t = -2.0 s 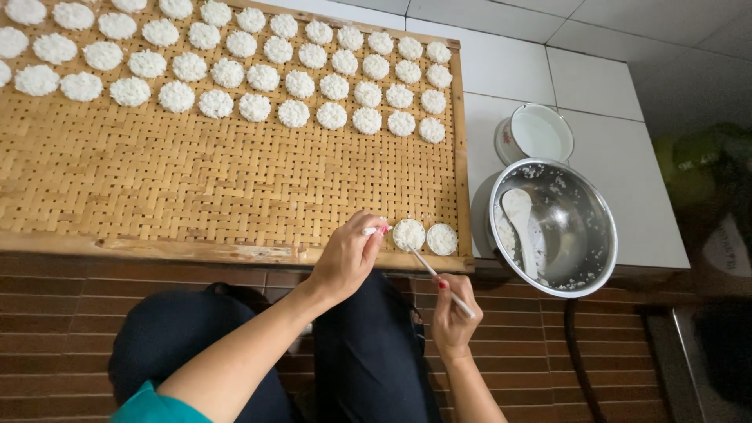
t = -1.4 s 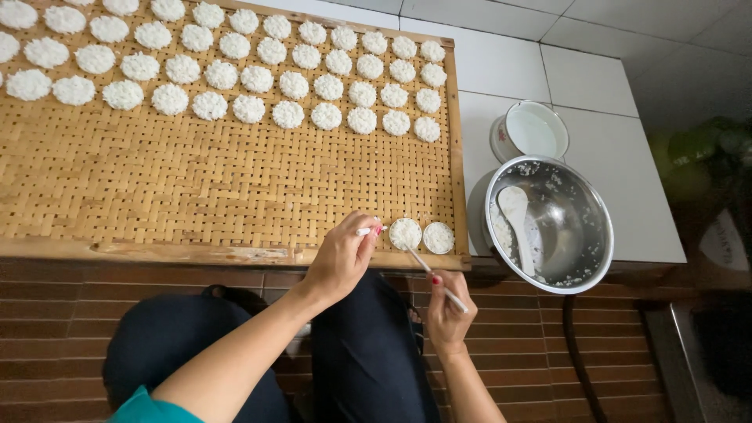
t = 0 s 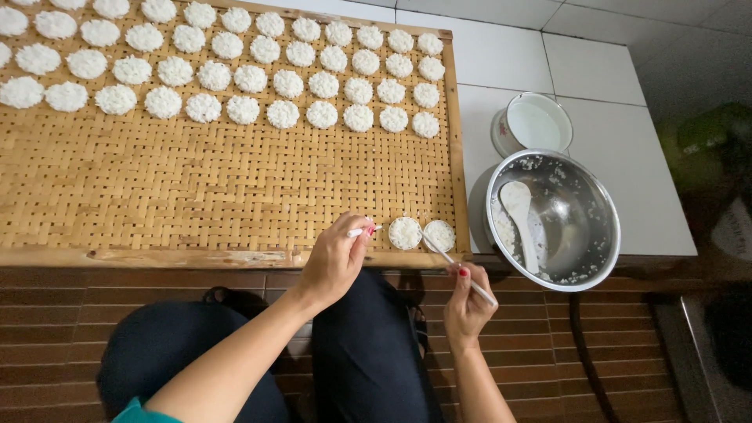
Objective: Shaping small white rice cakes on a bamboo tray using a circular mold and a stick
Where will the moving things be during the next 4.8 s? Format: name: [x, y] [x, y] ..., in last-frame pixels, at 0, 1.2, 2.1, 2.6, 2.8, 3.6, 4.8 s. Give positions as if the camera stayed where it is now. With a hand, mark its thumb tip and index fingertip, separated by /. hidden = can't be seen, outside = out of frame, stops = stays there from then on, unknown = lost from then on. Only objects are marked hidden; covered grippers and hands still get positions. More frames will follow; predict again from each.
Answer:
white chopstick: [363, 230] [364, 231] [370, 226] [371, 228] [370, 230] [360, 224] [321, 200]
white chopstick: [458, 268] [440, 255] [455, 245] [454, 249] [455, 254] [434, 264] [307, 205]
left hand: [370, 231]/[376, 229] [372, 232]/[379, 230] [375, 227]/[385, 223] [374, 230]/[380, 228] [373, 230]/[379, 230] [365, 223]/[370, 223] [284, 169]/[301, 177]
right hand: [464, 265]/[449, 267] [443, 253]/[432, 254] [461, 245]/[449, 244] [457, 243]/[445, 246] [460, 249]/[449, 252] [430, 276]/[431, 265] [431, 244]/[459, 209]

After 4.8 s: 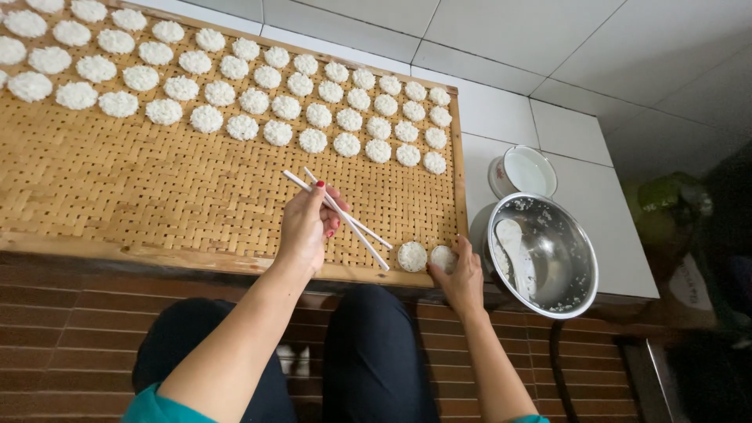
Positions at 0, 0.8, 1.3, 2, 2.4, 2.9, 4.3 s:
white chopstick: [349, 216] [348, 214] [334, 211] [339, 207] [343, 209] [348, 218] [473, 279]
white chopstick: [336, 220] [336, 216] [321, 213] [326, 209] [329, 211] [333, 213] [475, 287]
circular ring mold: [443, 258] [452, 254] [419, 252] [373, 248] stops
left hand: [320, 186]/[334, 194] [320, 183]/[334, 192] [301, 180]/[318, 188] [306, 176]/[321, 183] [308, 177]/[323, 184] [316, 179]/[328, 188] [498, 272]/[483, 254]
right hand: [431, 268]/[458, 238] [437, 261]/[469, 234] [360, 267]/[382, 226] [389, 258]/[408, 224] [389, 269]/[396, 236] [514, 255]/[521, 243] [515, 263]/[516, 262]

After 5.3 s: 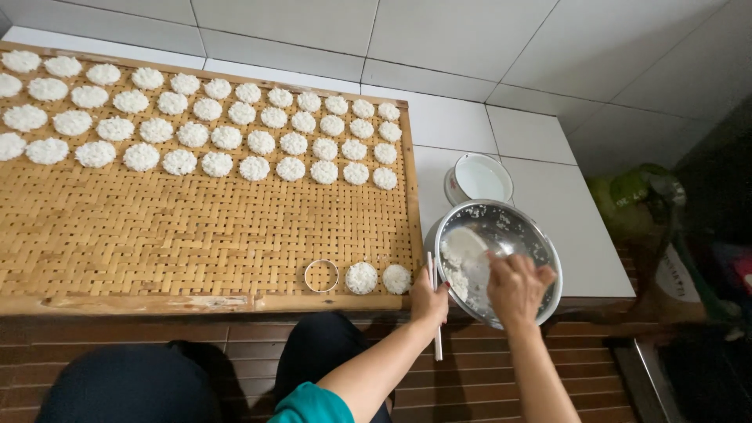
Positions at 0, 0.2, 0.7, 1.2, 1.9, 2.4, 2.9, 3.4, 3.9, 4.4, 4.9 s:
white chopstick: [436, 301] [435, 301] [437, 301] [440, 305] [443, 306] [437, 304] [437, 311] [421, 308] [254, 261] [242, 256] [262, 248]
white chopstick: [435, 308] [434, 307] [437, 312] [440, 311] [442, 312] [434, 307] [432, 313] [418, 309] [248, 267] [256, 247] [275, 249]
white rice paddle: [472, 248] [500, 250] [496, 257] [463, 266] [466, 264] [468, 264] [472, 266] [470, 263] [472, 253] [367, 260] [340, 257]
portion of white sticky rice: hidden hidden hidden [455, 259] [457, 256] [457, 256] [461, 258] [460, 255] [463, 244] [350, 253] [325, 260]
left hand: [454, 283]/[439, 263] [455, 284]/[438, 262] [454, 286]/[434, 262] [457, 285]/[436, 261] [461, 287]/[439, 260] [455, 282]/[435, 266] [448, 287]/[438, 285] [424, 279]/[432, 287] [257, 218]/[278, 234] [245, 213]/[266, 219] [272, 236]/[287, 252]
right hand: [498, 261]/[492, 261] [519, 265]/[516, 257] [514, 272]/[514, 267] [480, 283]/[478, 274] [484, 284]/[482, 274] [487, 287]/[488, 276] [491, 288]/[489, 276] [493, 286]/[492, 274] [491, 283]/[494, 269] [390, 280]/[391, 266] [374, 271]/[362, 262]

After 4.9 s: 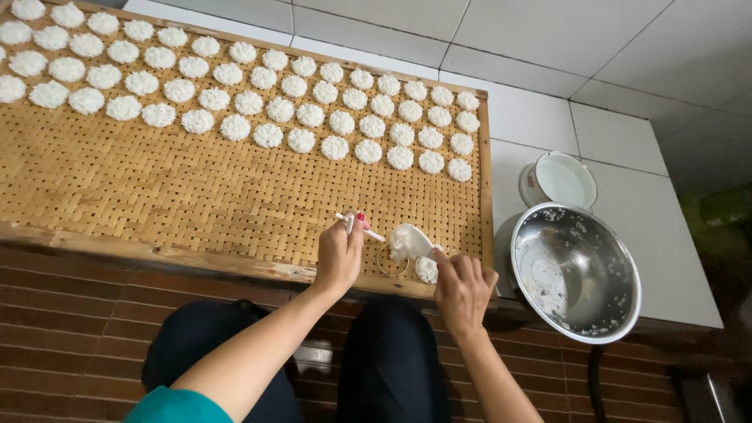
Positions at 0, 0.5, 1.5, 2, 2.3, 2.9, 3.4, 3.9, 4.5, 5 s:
white chopstick: [349, 226] [364, 231] [360, 221] [355, 220] [355, 218] [356, 216] [353, 217] [350, 215] stops
white rice paddle: [416, 243] [412, 243] [542, 267] [544, 273] stops
portion of white sticky rice: [402, 244] [394, 252] [393, 257] [393, 257] [393, 257] [393, 257] [393, 257] [393, 257] [392, 259] hidden
left hand: [360, 216]/[370, 232] [374, 226]/[378, 241] [371, 211]/[382, 238] [367, 209]/[380, 233] [367, 208]/[381, 228] [367, 208]/[381, 226] [363, 207]/[378, 225] [364, 206]/[377, 222] [362, 206]/[375, 223] [358, 203]/[373, 220]
right hand: [445, 261]/[435, 251] [446, 271]/[432, 261] [562, 279]/[566, 279] [432, 249]/[444, 249] [435, 247]/[438, 243] [445, 249]/[447, 242] [440, 251]/[440, 249] [428, 250]/[423, 246] [393, 256]/[387, 252] [381, 270]/[381, 270]

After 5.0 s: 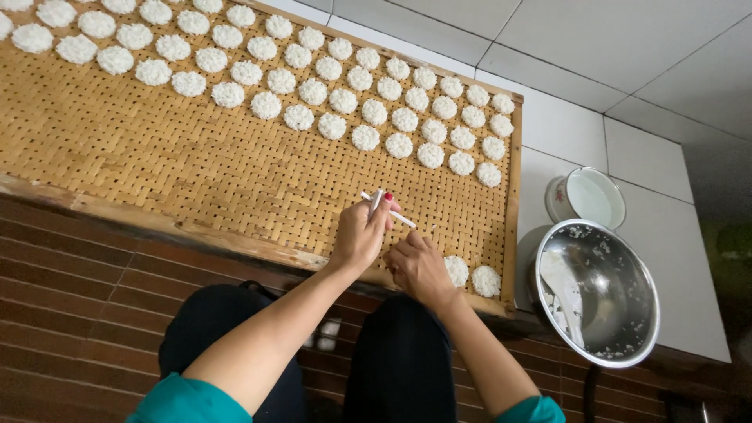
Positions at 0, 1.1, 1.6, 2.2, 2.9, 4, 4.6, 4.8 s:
white chopstick: [375, 203] [384, 256] [385, 223] [386, 231] [393, 234] [398, 240] stops
white chopstick: [389, 209] [444, 238] [446, 290] [459, 274] [460, 271] [463, 275] [466, 282] [469, 280]
left hand: [388, 196]/[400, 215] [400, 207]/[416, 233] [402, 216]/[395, 236] [398, 217]/[401, 232] [407, 218]/[409, 236] [410, 224]/[412, 242] stops
right hand: [397, 265]/[397, 265] [478, 246]/[469, 237] [467, 298]/[457, 291] [487, 289]/[476, 280] [496, 283]/[476, 277] [494, 286]/[477, 281] [500, 293]/[482, 291] [508, 293]/[488, 288]

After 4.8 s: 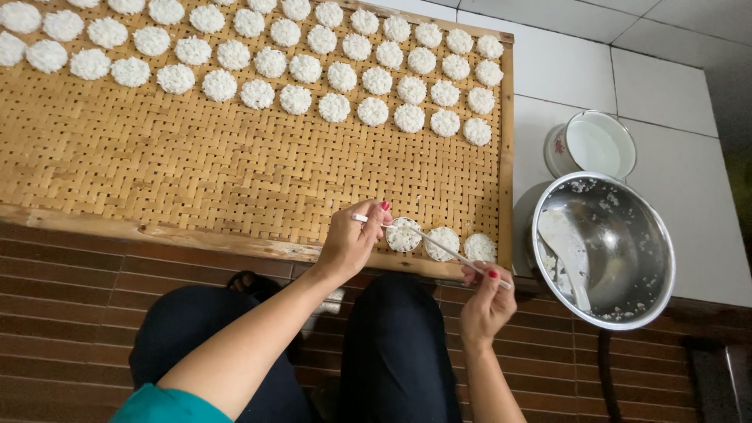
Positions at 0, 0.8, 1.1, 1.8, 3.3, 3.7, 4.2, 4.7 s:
white chopstick: [457, 256] [458, 262] [450, 260] [439, 258] [448, 263] [454, 262] stops
right hand: [499, 267]/[478, 262] [482, 278]/[472, 271] [478, 276]/[469, 270] [467, 272]/[457, 263] [480, 276]/[469, 271] [488, 276]/[479, 271] stops

